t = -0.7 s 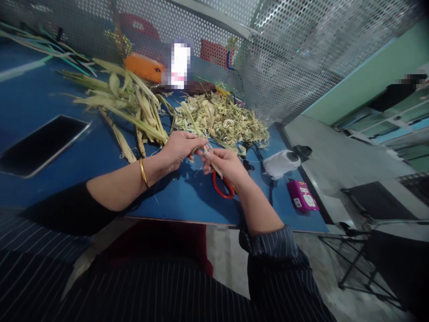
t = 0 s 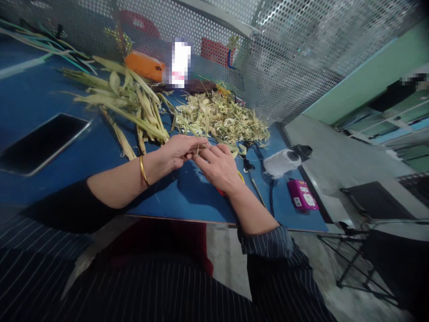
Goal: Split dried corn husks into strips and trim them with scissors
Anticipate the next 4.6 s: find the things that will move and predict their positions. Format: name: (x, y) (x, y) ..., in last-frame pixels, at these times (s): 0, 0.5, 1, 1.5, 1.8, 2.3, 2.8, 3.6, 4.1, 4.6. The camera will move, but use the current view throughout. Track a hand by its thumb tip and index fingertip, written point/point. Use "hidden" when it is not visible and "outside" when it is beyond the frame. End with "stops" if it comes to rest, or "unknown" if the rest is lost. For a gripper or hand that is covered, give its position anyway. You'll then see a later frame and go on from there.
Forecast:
pale green corn husk strips: (200, 148) (201, 148) (200, 149) (201, 137) (205, 143) (206, 153) (208, 160) (212, 166) (214, 155) (208, 137)
left hand: (212, 142)/(206, 144) (211, 142)/(210, 143) (209, 141)/(209, 144) (207, 131)/(211, 134) (210, 140)/(209, 144) (218, 153)/(212, 160) (218, 161)/(210, 169) (219, 170)/(214, 175) (222, 152)/(217, 160) (216, 134)/(217, 137)
right hand: (199, 161)/(195, 158) (200, 160)/(199, 163) (196, 172)/(191, 174) (220, 144)/(215, 149) (201, 156)/(207, 169) (219, 139)/(218, 147) (215, 145)/(214, 145) (215, 145)/(216, 152) (220, 141)/(222, 147) (220, 139)/(219, 143)

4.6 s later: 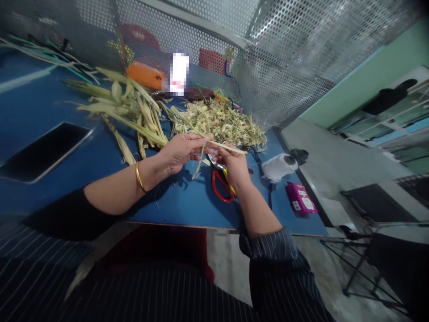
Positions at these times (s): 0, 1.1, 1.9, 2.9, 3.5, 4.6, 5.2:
pale green corn husk strips: (206, 143) (207, 147) (209, 149) (207, 160) (210, 161) (207, 146) (216, 148)
left hand: (214, 140)/(215, 144) (211, 146)/(211, 142) (211, 145)/(209, 147) (210, 166)/(211, 172) (216, 164)/(216, 170) (213, 147)/(213, 144) (217, 154)/(218, 146)
right hand: (218, 145)/(218, 148) (205, 157)/(206, 165) (229, 142)/(224, 146) (211, 151)/(212, 149) (218, 148)/(215, 148) (207, 153)/(208, 165) (222, 144)/(222, 149)

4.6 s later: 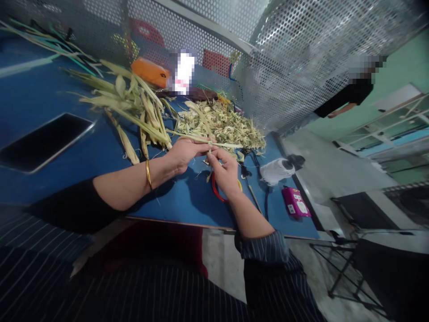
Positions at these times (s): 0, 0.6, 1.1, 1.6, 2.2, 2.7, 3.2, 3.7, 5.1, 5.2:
pale green corn husk strips: (210, 146) (219, 148) (225, 149) (216, 152) (209, 150) (215, 161) (214, 165) (212, 153) (207, 148) (206, 148)
left hand: (216, 147)/(216, 144) (219, 154)/(220, 147) (221, 146)/(221, 150) (217, 151)/(218, 154) (212, 148)/(210, 151) (217, 160)/(215, 164) (217, 171)/(216, 175) (216, 148)/(214, 157) (212, 148)/(211, 150) (210, 148)/(210, 150)
right hand: (210, 153)/(209, 164) (225, 145)/(224, 150) (238, 140)/(235, 150) (227, 143)/(225, 151) (214, 152)/(215, 163) (225, 144)/(221, 151) (213, 154)/(218, 163) (242, 140)/(241, 140) (201, 165)/(195, 163) (202, 165)/(198, 168)

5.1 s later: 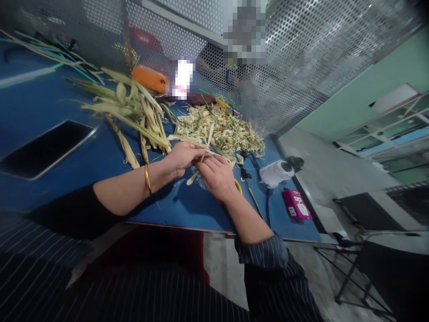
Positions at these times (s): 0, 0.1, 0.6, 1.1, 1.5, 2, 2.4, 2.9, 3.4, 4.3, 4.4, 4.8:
pale green corn husk strips: (206, 152) (205, 152) (205, 148) (215, 168) (207, 157) (206, 152) (207, 152) (212, 156) (213, 156) stops
left hand: (211, 152)/(210, 154) (209, 151)/(210, 154) (206, 145)/(206, 150) (215, 178)/(210, 185) (207, 156)/(205, 161) (207, 152)/(210, 154) (213, 151)/(209, 153) (212, 154)/(212, 156) (218, 160)/(214, 162) (217, 162)/(214, 164) (217, 162)/(216, 163) (215, 163)/(213, 166)
right hand: (200, 169)/(194, 167) (202, 168)/(197, 171) (214, 158)/(215, 167) (219, 153)/(217, 159) (209, 164)/(209, 165) (212, 161)/(209, 159) (212, 160)/(208, 157) (215, 158)/(214, 162) (218, 155)/(220, 162) stops

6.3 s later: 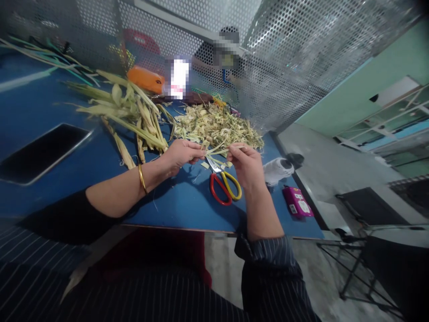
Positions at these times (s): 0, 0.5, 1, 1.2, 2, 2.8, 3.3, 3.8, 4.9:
pale green corn husk strips: (210, 152) (212, 156) (210, 157) (210, 157) (217, 173) (211, 155) (207, 157) (208, 152) (180, 138)
left hand: (208, 154)/(207, 155) (209, 157)/(205, 161) (208, 158)/(208, 158) (208, 158)/(208, 160) (209, 177)/(211, 182) (215, 160)/(209, 163) (211, 155)/(208, 158) (215, 155)/(208, 158) (188, 129)/(184, 138)
right hand: (231, 147)/(230, 148) (219, 151)/(220, 157) (212, 158)/(215, 165) (211, 157)/(215, 155) (224, 146)/(223, 157) (219, 153)/(218, 154) (232, 149)/(228, 147) (199, 167)/(196, 166) (189, 142)/(191, 144)

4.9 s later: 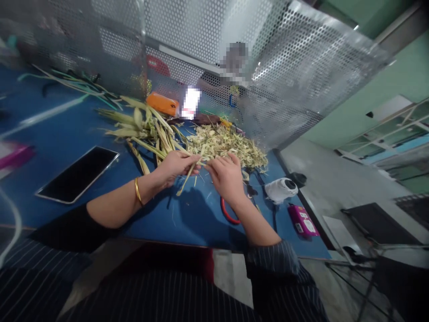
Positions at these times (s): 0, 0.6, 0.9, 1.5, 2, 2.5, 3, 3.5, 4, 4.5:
pale green corn husk strips: (198, 162) (199, 174) (203, 176) (201, 182) (205, 185) (197, 169) (197, 169) (196, 167) (201, 175) (203, 183)
left hand: (206, 155)/(201, 161) (207, 174)/(203, 178) (209, 176)/(205, 183) (209, 184)/(199, 189) (209, 187)/(204, 195) (203, 162)/(203, 168) (202, 166)/(201, 170) (206, 169)/(202, 171) (206, 178)/(206, 178) (208, 186)/(204, 191)
right hand: (207, 166)/(207, 167) (208, 165)/(203, 169) (208, 166)/(208, 171) (211, 164)/(216, 176) (204, 170)/(210, 179) (215, 170)/(214, 174) (194, 181)/(196, 192) (203, 174)/(204, 182) (212, 169)/(213, 165) (207, 171)/(206, 179)

